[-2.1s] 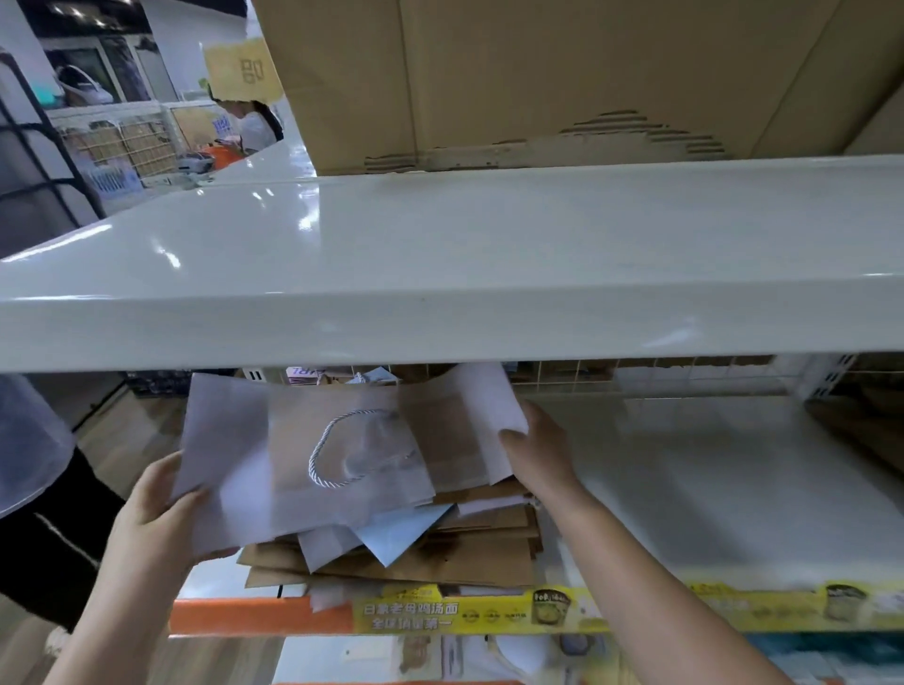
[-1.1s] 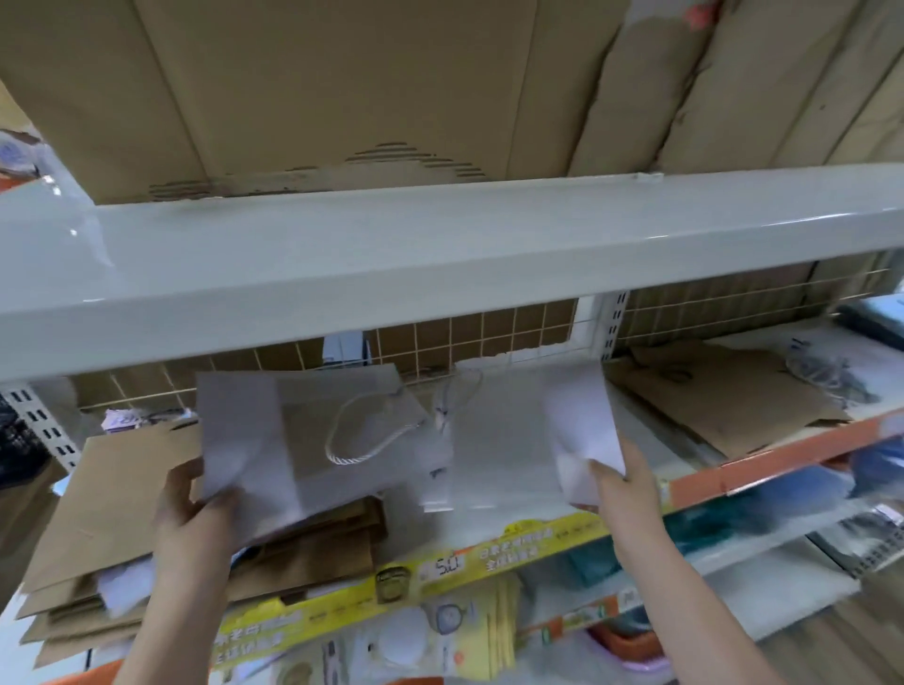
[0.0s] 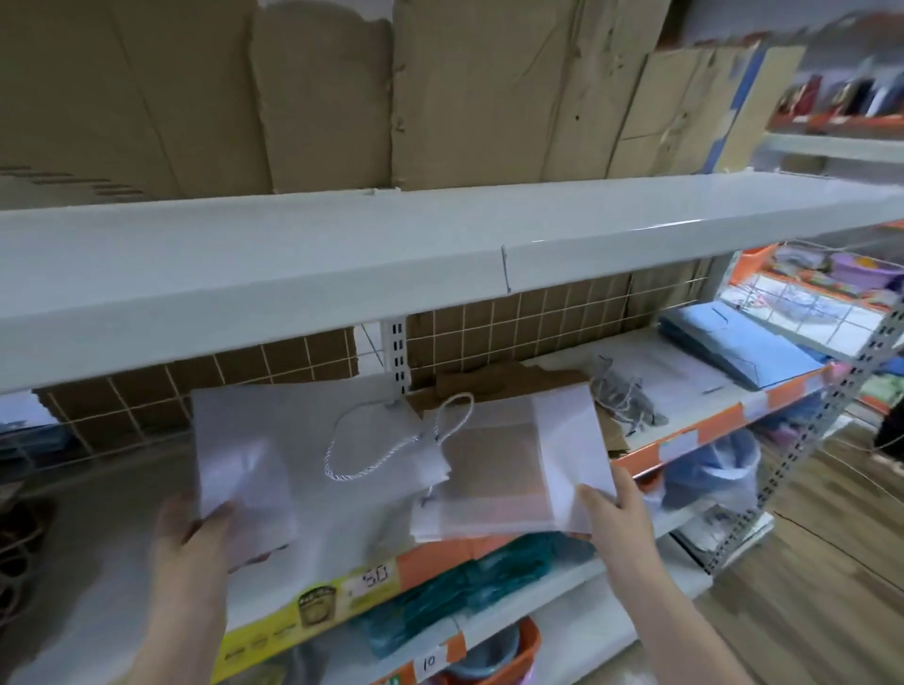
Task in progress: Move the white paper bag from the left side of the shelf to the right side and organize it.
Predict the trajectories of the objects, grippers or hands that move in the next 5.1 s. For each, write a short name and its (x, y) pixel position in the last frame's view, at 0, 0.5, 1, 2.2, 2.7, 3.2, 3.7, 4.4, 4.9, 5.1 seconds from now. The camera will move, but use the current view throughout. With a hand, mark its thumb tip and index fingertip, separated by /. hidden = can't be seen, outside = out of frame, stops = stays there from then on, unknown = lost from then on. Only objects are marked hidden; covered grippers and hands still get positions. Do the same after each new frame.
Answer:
translucent white gift bag with rope handles: (314, 463) (404, 426) (470, 442) (477, 398) (564, 393) (611, 358) (620, 368) (625, 366) (630, 384) (629, 387)
translucent white gift bag with rope handles: (511, 463) (596, 426) (669, 410) (658, 353) (674, 371) (685, 381) (686, 392) stops
left hand: (238, 510)/(225, 484) (376, 453)/(356, 423) (498, 487)/(490, 462) (508, 425)/(498, 405) (601, 410)/(589, 392) (644, 366)/(631, 348) (651, 372)/(643, 356) (645, 361)/(635, 362) (662, 371)/(660, 366) (651, 377)/(654, 380)
right hand: (579, 489)/(584, 463) (652, 449)/(651, 419) (715, 422)/(707, 399) (697, 374)/(691, 359) (695, 372)/(692, 351) (709, 368)/(688, 372) (713, 344)/(709, 343) (717, 334)/(701, 337) (698, 342)/(675, 332) (690, 334)/(662, 320)

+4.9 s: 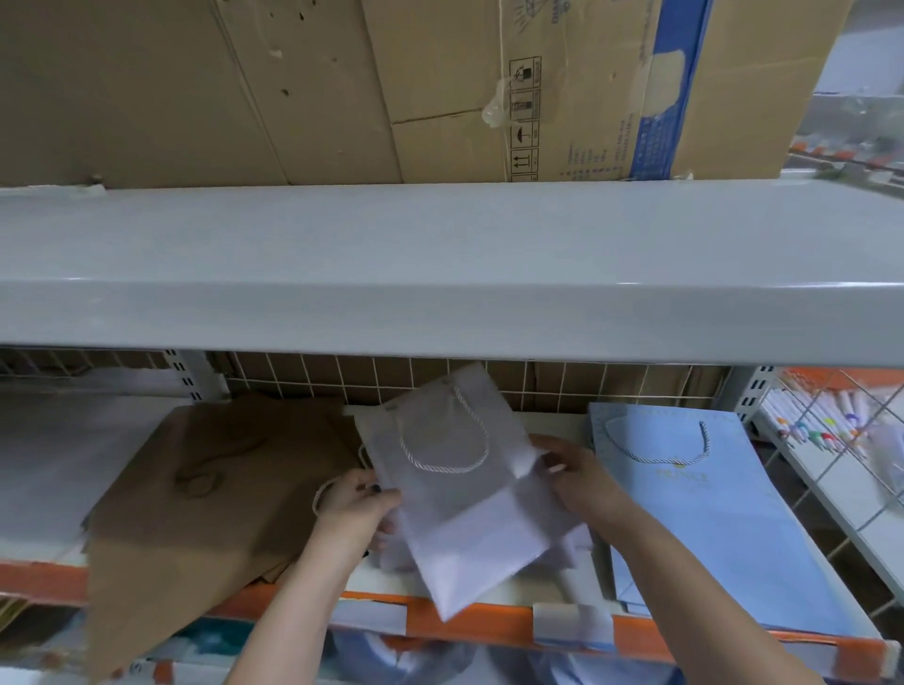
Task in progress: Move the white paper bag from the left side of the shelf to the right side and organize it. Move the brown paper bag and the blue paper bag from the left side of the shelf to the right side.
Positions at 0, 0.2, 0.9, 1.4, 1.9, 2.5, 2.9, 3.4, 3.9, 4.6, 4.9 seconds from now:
translucent white gift bag with rope handles: (466, 487) (470, 491) (467, 486) (482, 476) (498, 466) stops
brown kraft paper bag: (215, 508) (215, 508) (215, 508) (167, 500) (208, 475) (282, 455) stops
left hand: (398, 491)/(389, 482) (387, 492)/(380, 499) (405, 508)/(385, 466) (198, 601)/(218, 528) (132, 526)/(155, 501) (29, 504)/(50, 476) outside outside outside outside outside
right hand: (550, 469)/(526, 438) (554, 450)/(525, 412) (535, 490)/(519, 456) (431, 492)/(431, 465) (388, 510)/(414, 480) (193, 502)/(231, 468) (64, 491)/(107, 457) outside outside outside outside

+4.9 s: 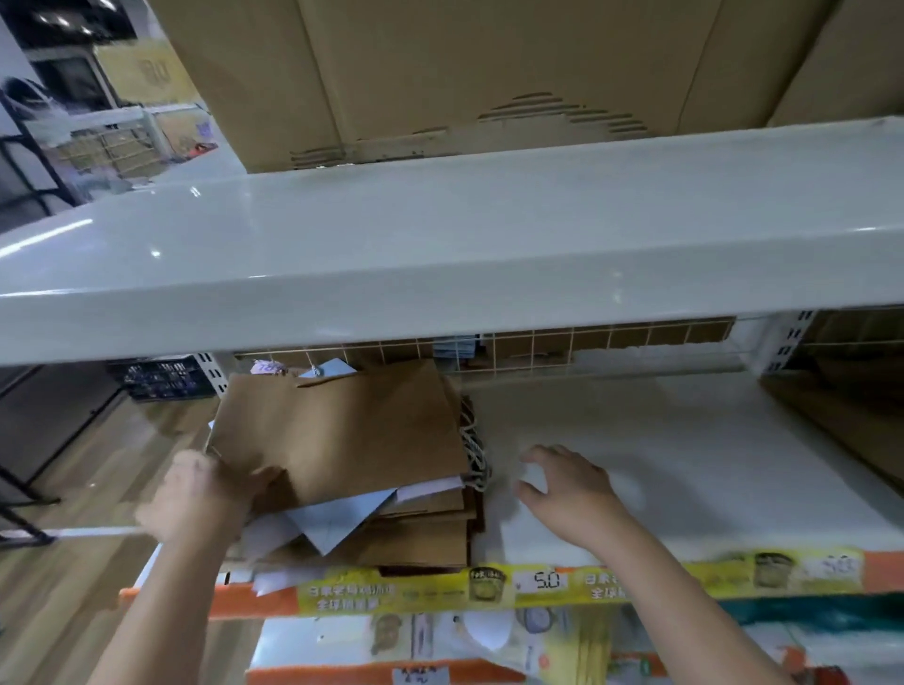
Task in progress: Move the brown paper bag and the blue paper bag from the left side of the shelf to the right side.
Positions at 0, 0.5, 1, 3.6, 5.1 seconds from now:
brown kraft paper bag: (336, 431) (284, 456) (224, 485) (348, 447) (810, 421)
light blue paper bag: (336, 518) (364, 462) (368, 457) (705, 471) outside
right hand: (514, 473)/(517, 448) (435, 442)/(441, 439) (380, 468)/(415, 426) (780, 510)/(793, 478) outside

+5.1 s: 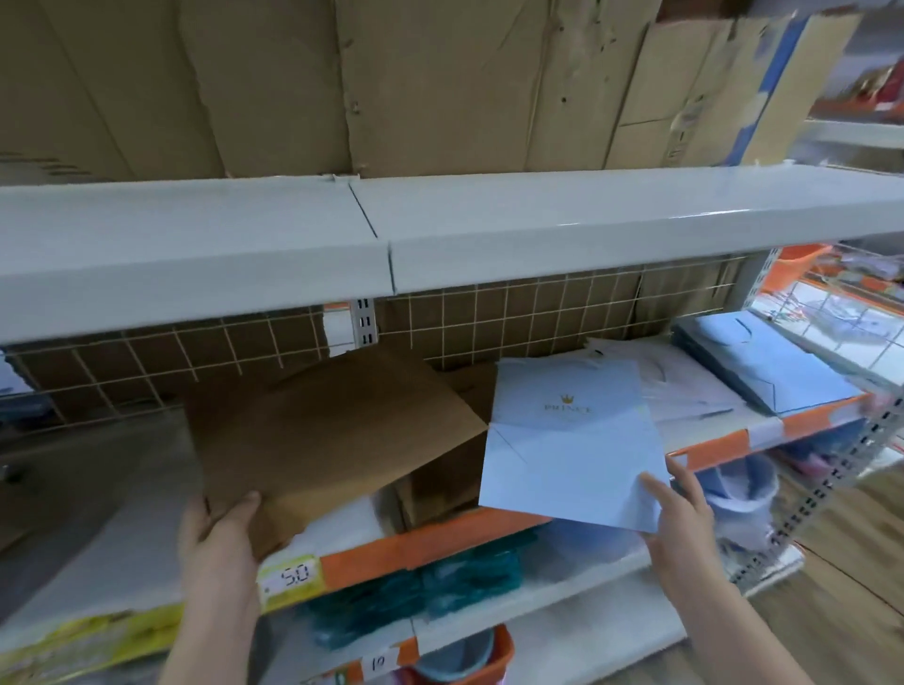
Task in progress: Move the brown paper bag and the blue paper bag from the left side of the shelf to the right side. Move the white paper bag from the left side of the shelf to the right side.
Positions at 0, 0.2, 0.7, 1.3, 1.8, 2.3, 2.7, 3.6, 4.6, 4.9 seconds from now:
brown kraft paper bag: (325, 438) (351, 451) (464, 431) (454, 435) (478, 430) stops
light blue paper bag: (572, 441) (624, 428) (674, 402) (677, 358) (752, 335) (754, 357) (755, 354) (724, 345) stops
left hand: (255, 494)/(241, 485) (306, 516)/(292, 502) (427, 458)/(406, 461) (494, 420)/(458, 422) (580, 401)/(546, 407) (597, 413)/(565, 415) (594, 419)/(568, 417) (516, 468)/(487, 451) (198, 552)/(178, 536) outside
right hand: (641, 478)/(650, 455) (697, 459)/(704, 436) (746, 426)/(746, 405) (743, 377)/(737, 359) (816, 352)/(812, 337) (808, 366)/(801, 361) (782, 364)/(790, 356) (613, 433)/(598, 408) (344, 481)/(333, 457) (221, 545)/(220, 513)

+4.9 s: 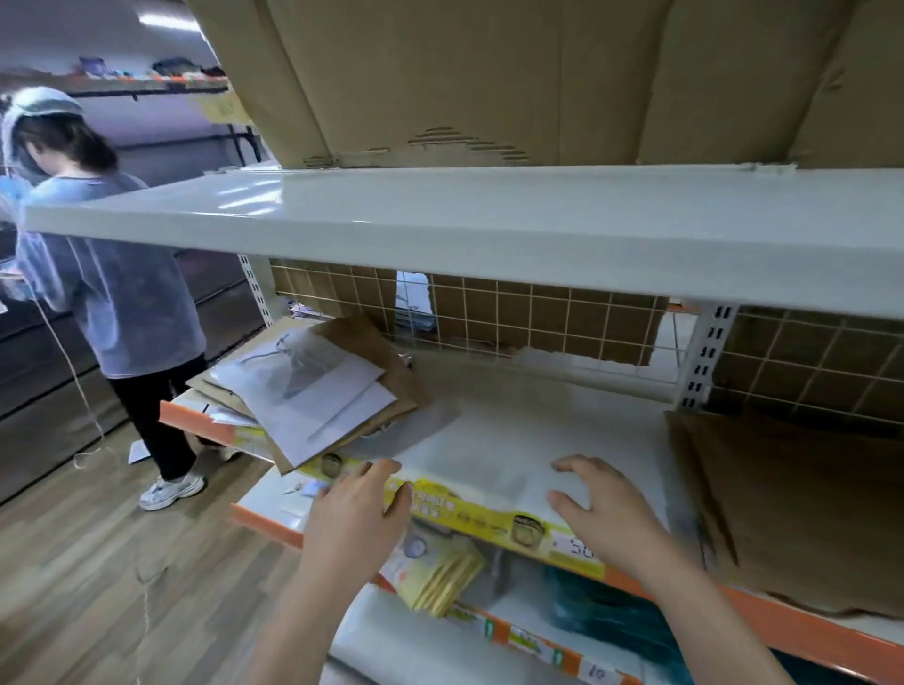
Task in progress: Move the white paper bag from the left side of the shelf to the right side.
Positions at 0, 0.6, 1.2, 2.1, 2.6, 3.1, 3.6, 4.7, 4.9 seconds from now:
translucent white gift bag with knotted rope handles: (297, 381) (297, 381) (297, 381) (310, 365) (327, 350) (362, 348) (472, 392) (789, 443) (866, 484)
translucent white gift bag with rope handles: (332, 421) (332, 421) (332, 421) (337, 398) (408, 396) (488, 424) (671, 496) outside outside
left hand: (407, 475)/(400, 455) (298, 415)/(283, 399) (293, 382)/(244, 353) (262, 363)/(248, 359) (275, 341)/(273, 323) (314, 345)/(319, 335) (409, 409)/(406, 395) (714, 433)/(717, 409) (796, 473)/(798, 456)
right hand: (547, 488)/(547, 460) (435, 442)/(442, 424) (364, 417)/(382, 414) (372, 393)/(368, 388) (453, 409)/(467, 396) (545, 460)/(566, 443) (776, 568)/(767, 561) outside outside

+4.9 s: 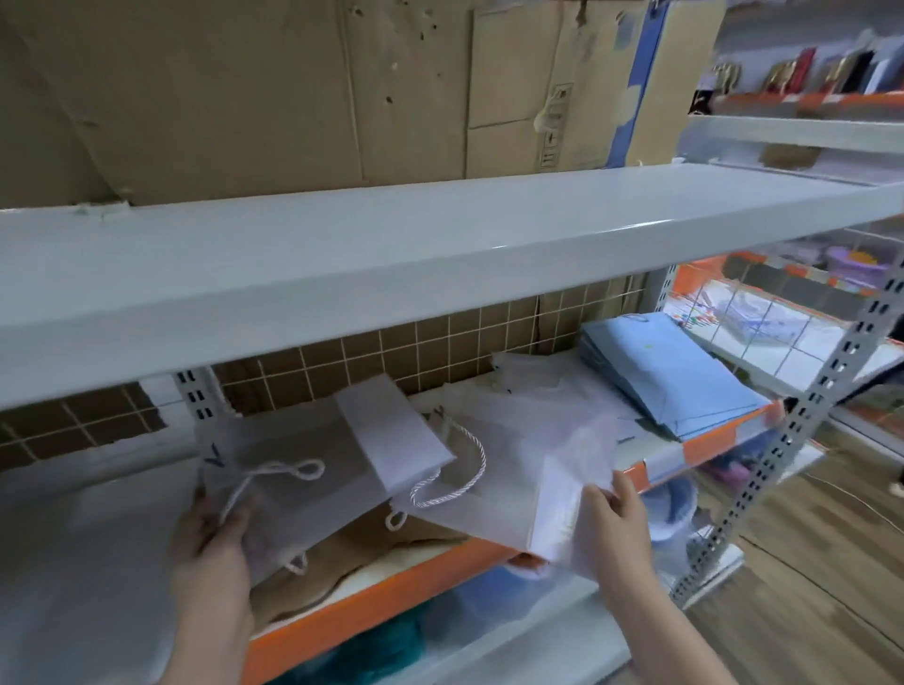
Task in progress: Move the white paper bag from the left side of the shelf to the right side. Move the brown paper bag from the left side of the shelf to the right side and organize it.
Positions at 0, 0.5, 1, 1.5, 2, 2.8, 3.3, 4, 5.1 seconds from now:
translucent white gift bag with knotted rope handles: (322, 466) (394, 467) (459, 416) (516, 404) (519, 409) (533, 394) (533, 394) hidden hidden
translucent white gift bag with rope handles: (511, 469) (566, 425) (549, 412) (569, 415) (564, 415) (568, 407) (568, 407) hidden hidden
left hand: (243, 501)/(238, 485) (346, 519)/(344, 510) (404, 438)/(402, 425) (497, 400)/(471, 376) (539, 410)/(514, 395) (397, 497)/(372, 483) outside outside outside
right hand: (590, 495)/(592, 494) (642, 436)/(634, 421) (596, 399)/(613, 381) (608, 381)/(592, 382) (593, 400)/(587, 394) (518, 428)/(504, 410) (368, 562)/(361, 533) (78, 599)/(76, 568) outside

